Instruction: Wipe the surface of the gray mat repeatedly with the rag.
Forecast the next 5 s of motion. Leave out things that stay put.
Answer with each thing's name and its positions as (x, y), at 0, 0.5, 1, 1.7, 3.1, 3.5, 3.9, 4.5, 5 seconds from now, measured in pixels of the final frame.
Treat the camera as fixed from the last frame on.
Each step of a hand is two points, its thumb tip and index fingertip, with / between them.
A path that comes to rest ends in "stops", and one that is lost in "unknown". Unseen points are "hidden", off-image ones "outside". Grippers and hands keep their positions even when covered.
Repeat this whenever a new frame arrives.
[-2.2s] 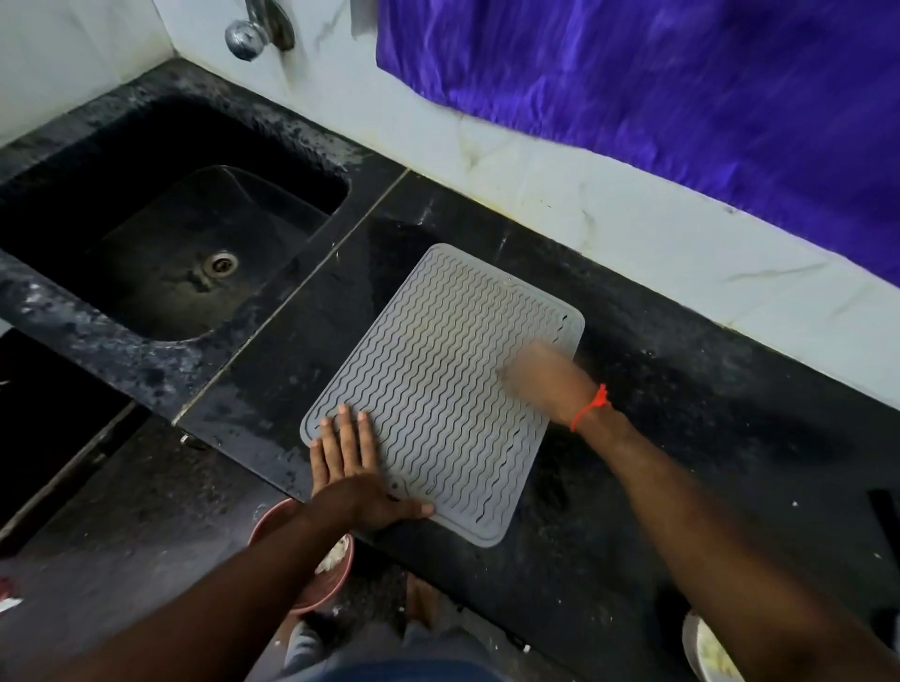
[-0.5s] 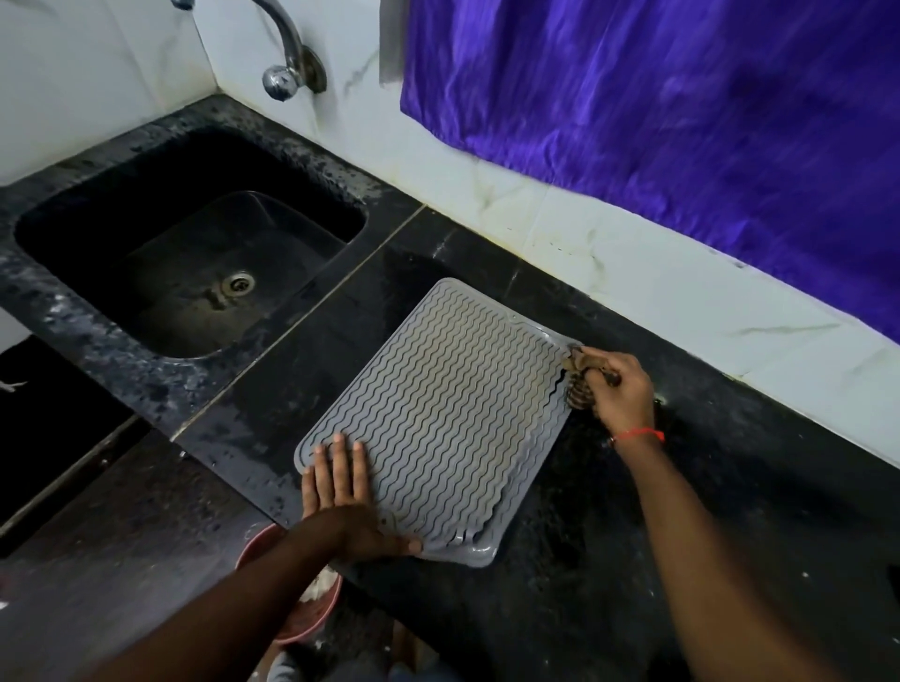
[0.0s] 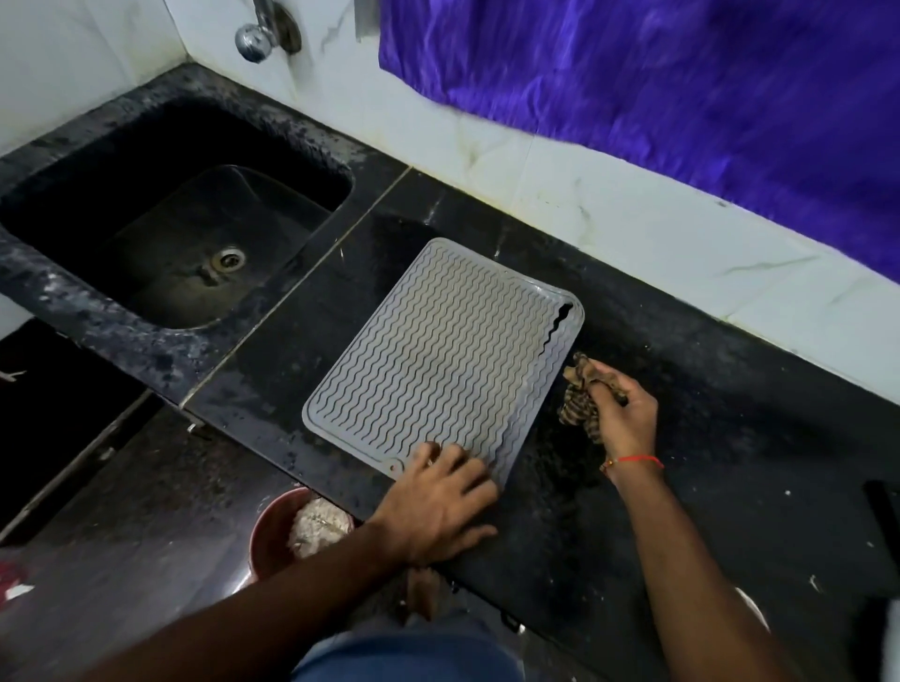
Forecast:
brown checked rag: (581, 398) (576, 415) (571, 429) (477, 505) (553, 352) (488, 489) (567, 327) (547, 334) (522, 375)
left hand: (495, 536)/(490, 493) (478, 511)/(483, 482) (476, 530)/(484, 492) (468, 568)/(465, 510) (465, 559)/(462, 514) (475, 564)/(461, 520) (481, 570)/(463, 533) (476, 558)/(463, 516) (478, 553)/(463, 520)
right hand: (591, 381)/(593, 362) (583, 398)/(585, 382) (580, 413)/(581, 395) (487, 515)/(465, 494) (568, 352)/(548, 339) (506, 495)/(487, 483) (588, 333)/(569, 328) (563, 341)/(547, 327) (541, 384)/(522, 378)

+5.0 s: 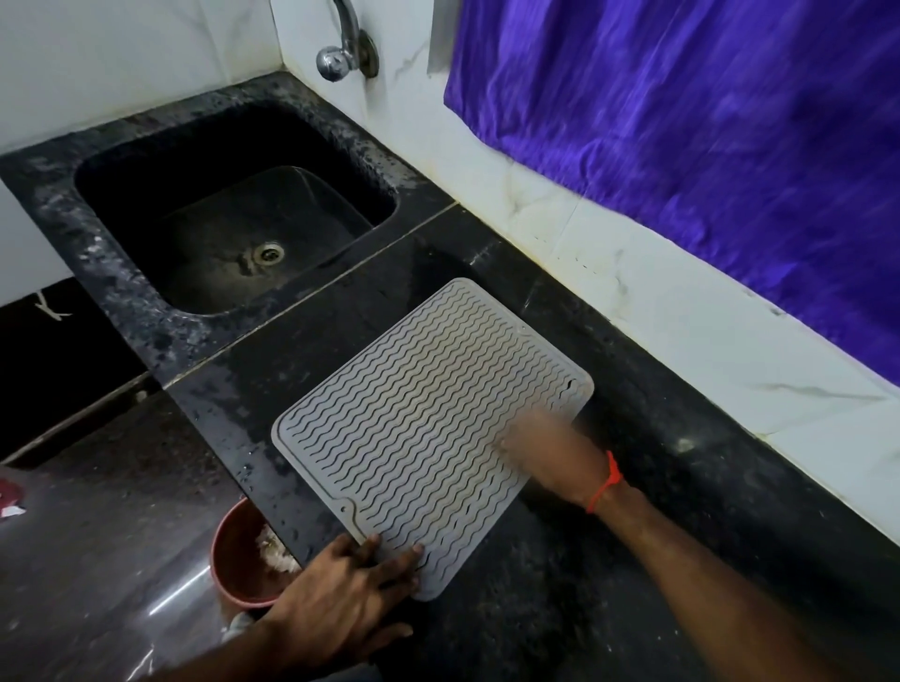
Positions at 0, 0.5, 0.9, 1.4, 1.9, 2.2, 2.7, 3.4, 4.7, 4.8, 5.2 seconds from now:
brown checked rag: (506, 444) (557, 403) (510, 441) (543, 429) (402, 549) (521, 402) (450, 471) (549, 375) (434, 407) (361, 466) (457, 385)
left hand: (399, 635)/(399, 589) (399, 635)/(398, 596) (397, 633)/(396, 599) (398, 631)/(395, 601) (399, 641)/(404, 601) (401, 635)/(407, 588) (393, 601)/(402, 553) (358, 565)/(357, 555) (346, 485)/(335, 435) (345, 486)/(313, 426) (349, 491)/(305, 424)
right hand: (524, 459)/(506, 448) (576, 410)/(557, 394) (529, 451)/(511, 438) (561, 438)/(538, 428) (422, 561)/(405, 543) (543, 411)/(524, 400) (459, 481)/(444, 456) (569, 386)/(557, 370) (443, 413)/(430, 393) (372, 474)/(355, 450) (470, 391)/(455, 380)

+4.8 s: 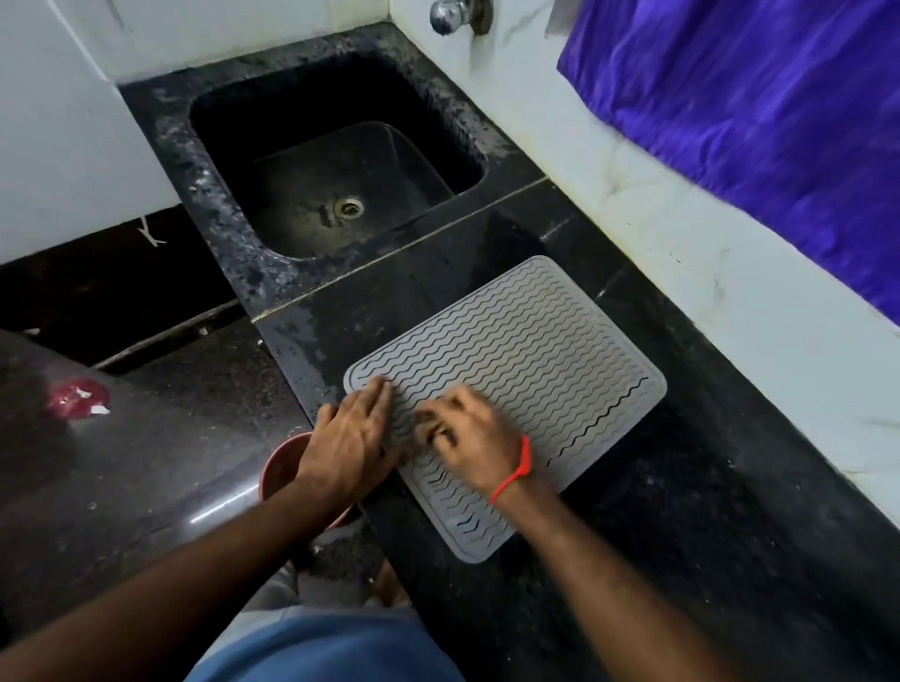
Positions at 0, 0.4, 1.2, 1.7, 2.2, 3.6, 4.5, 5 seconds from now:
brown checked rag: (429, 426) (528, 365) (467, 370) (460, 342) (546, 301) (385, 419) (550, 369) (624, 347)
left hand: (409, 442)/(385, 379) (413, 447)/(379, 376) (408, 447)/(360, 378) (412, 451)/(344, 356) (413, 447)/(342, 359) (409, 446)/(339, 361) (423, 468)/(353, 369) (429, 475)/(358, 373)
right hand: (438, 435)/(425, 410) (540, 372)/(526, 359) (478, 381)/(467, 370) (467, 346)/(456, 331) (561, 307)/(550, 297) (395, 420)/(379, 408) (431, 486)/(431, 475) (636, 357)/(624, 345)

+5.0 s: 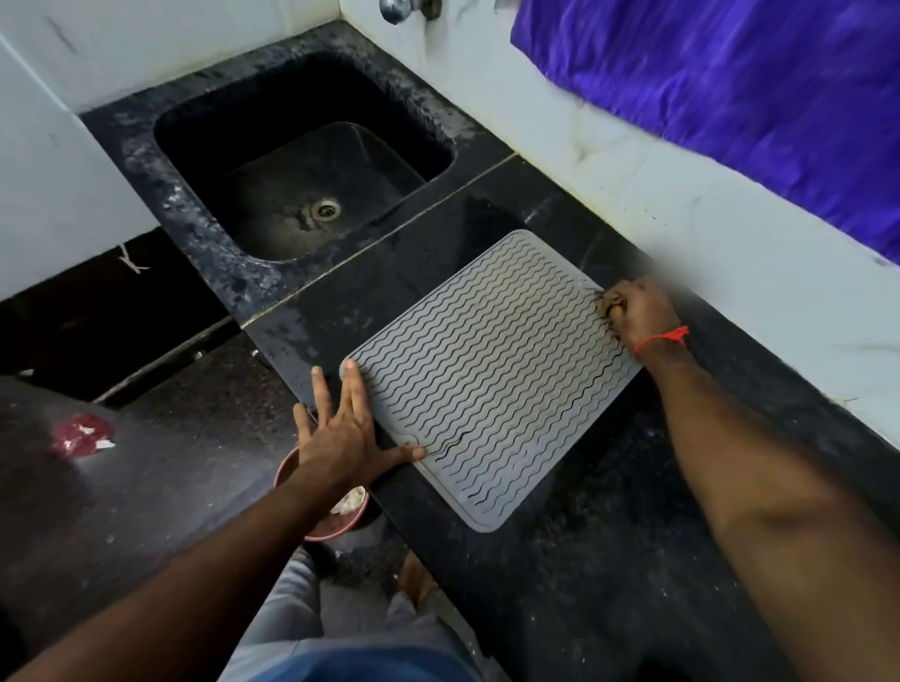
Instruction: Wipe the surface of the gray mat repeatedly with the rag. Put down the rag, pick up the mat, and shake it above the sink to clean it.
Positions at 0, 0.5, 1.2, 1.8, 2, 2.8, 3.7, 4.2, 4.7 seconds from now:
brown checked rag: (609, 307) (467, 434) (491, 456) (514, 479) (493, 480) (700, 359) (492, 225) (508, 174) (504, 177)
left hand: (432, 451)/(350, 363) (400, 416)/(352, 363) (420, 421)/(352, 362) (477, 501)/(410, 403) (479, 505)/(414, 403) (467, 485)/(421, 416) (378, 407)/(408, 387) (434, 342)/(505, 361) (378, 355)/(387, 362)
right hand: (621, 315)/(609, 305) (471, 454)/(469, 437) (510, 464)/(488, 453) (525, 484)/(504, 469) (514, 494)/(497, 477) (719, 334)/(713, 327) (477, 184)/(484, 189) (450, 173)/(478, 160) (484, 237)/(490, 241)

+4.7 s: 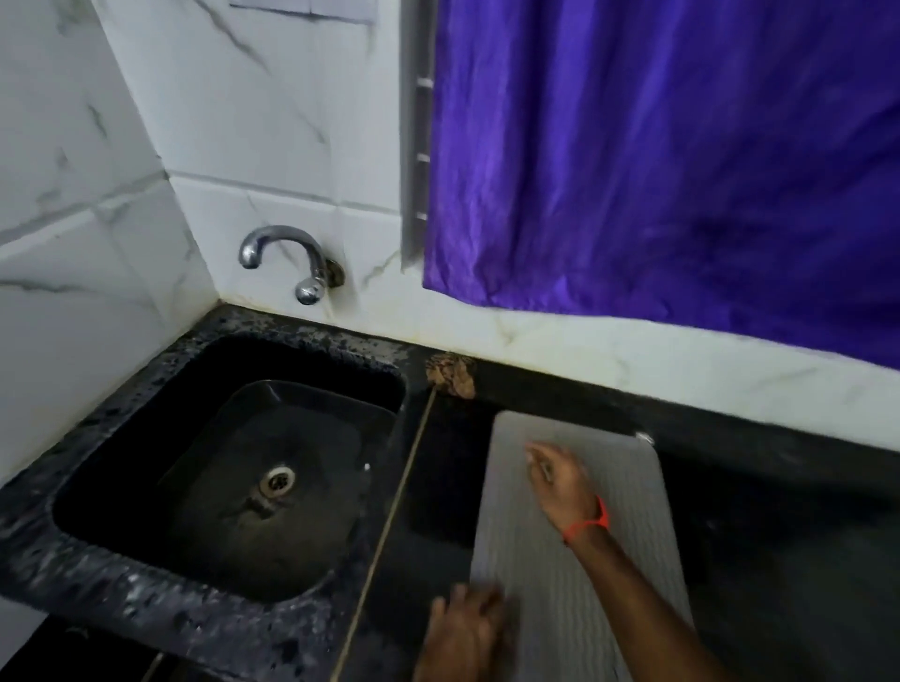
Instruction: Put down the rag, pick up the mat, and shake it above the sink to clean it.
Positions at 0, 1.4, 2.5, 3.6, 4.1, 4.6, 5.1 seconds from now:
gray ribbed drying mat: (577, 562) (611, 576) (657, 324) (568, 321) (616, 286) (609, 309) (596, 326)
left hand: (489, 627)/(494, 626) (536, 602)/(532, 572) (600, 228)/(591, 235) (511, 219)/(505, 228) (557, 195)/(549, 205) (547, 207)/(539, 215) (507, 210)/(499, 223)
right hand: (531, 458)/(523, 452) outside/(647, 671) (756, 253)/(750, 258) (659, 228)/(653, 224) (705, 199)/(698, 195) (702, 219)/(697, 214) (687, 232)/(676, 230)

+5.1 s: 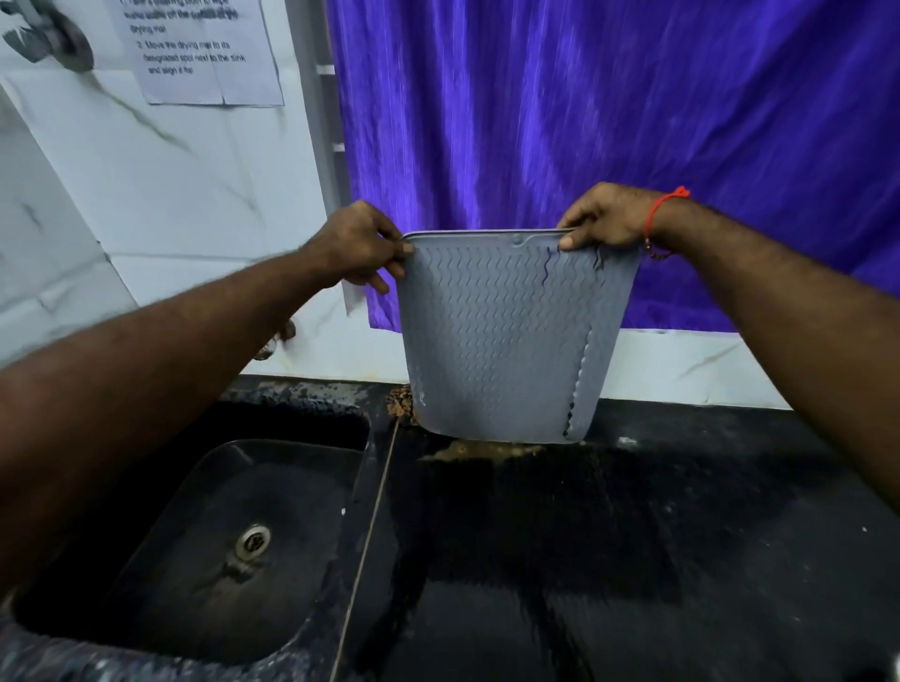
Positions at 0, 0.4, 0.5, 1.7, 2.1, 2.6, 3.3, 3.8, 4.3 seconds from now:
gray ribbed drying mat: (510, 336) (478, 393) (475, 395) (463, 366) (465, 356) (447, 450) (462, 603) stops
left hand: (409, 249)/(405, 260) (389, 295)/(383, 310) (385, 299)/(379, 313) (382, 281)/(380, 289) (381, 277)/(379, 283) (340, 456)/(351, 450) outside (378, 540)/(392, 520) (417, 490)/(410, 467)
right hand: (564, 246)/(557, 245) (528, 290)/(524, 286) (521, 290)/(517, 286) (522, 268)/(515, 265) (520, 270)/(512, 268) (554, 448)/(514, 437) outside (522, 556)/(522, 530) (504, 505)/(515, 482)

